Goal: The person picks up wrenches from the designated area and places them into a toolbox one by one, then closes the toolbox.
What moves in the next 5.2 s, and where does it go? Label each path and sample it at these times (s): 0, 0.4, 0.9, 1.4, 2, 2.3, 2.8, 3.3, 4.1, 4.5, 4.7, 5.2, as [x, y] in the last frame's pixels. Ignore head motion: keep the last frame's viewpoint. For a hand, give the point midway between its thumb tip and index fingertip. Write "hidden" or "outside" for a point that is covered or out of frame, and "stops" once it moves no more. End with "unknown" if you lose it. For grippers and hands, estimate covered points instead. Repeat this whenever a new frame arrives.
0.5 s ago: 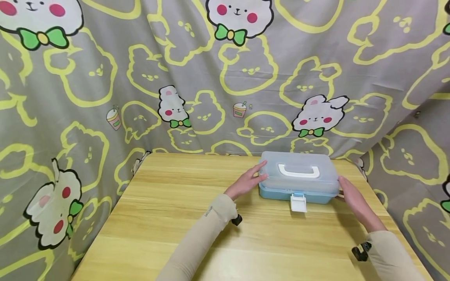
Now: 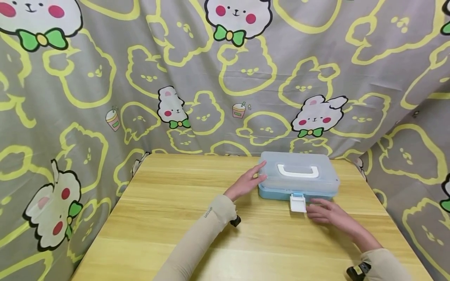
right hand: [314, 204] [304, 207] [305, 205] [304, 201] [304, 201] [305, 199] [309, 196] [310, 192] [306, 189] stops

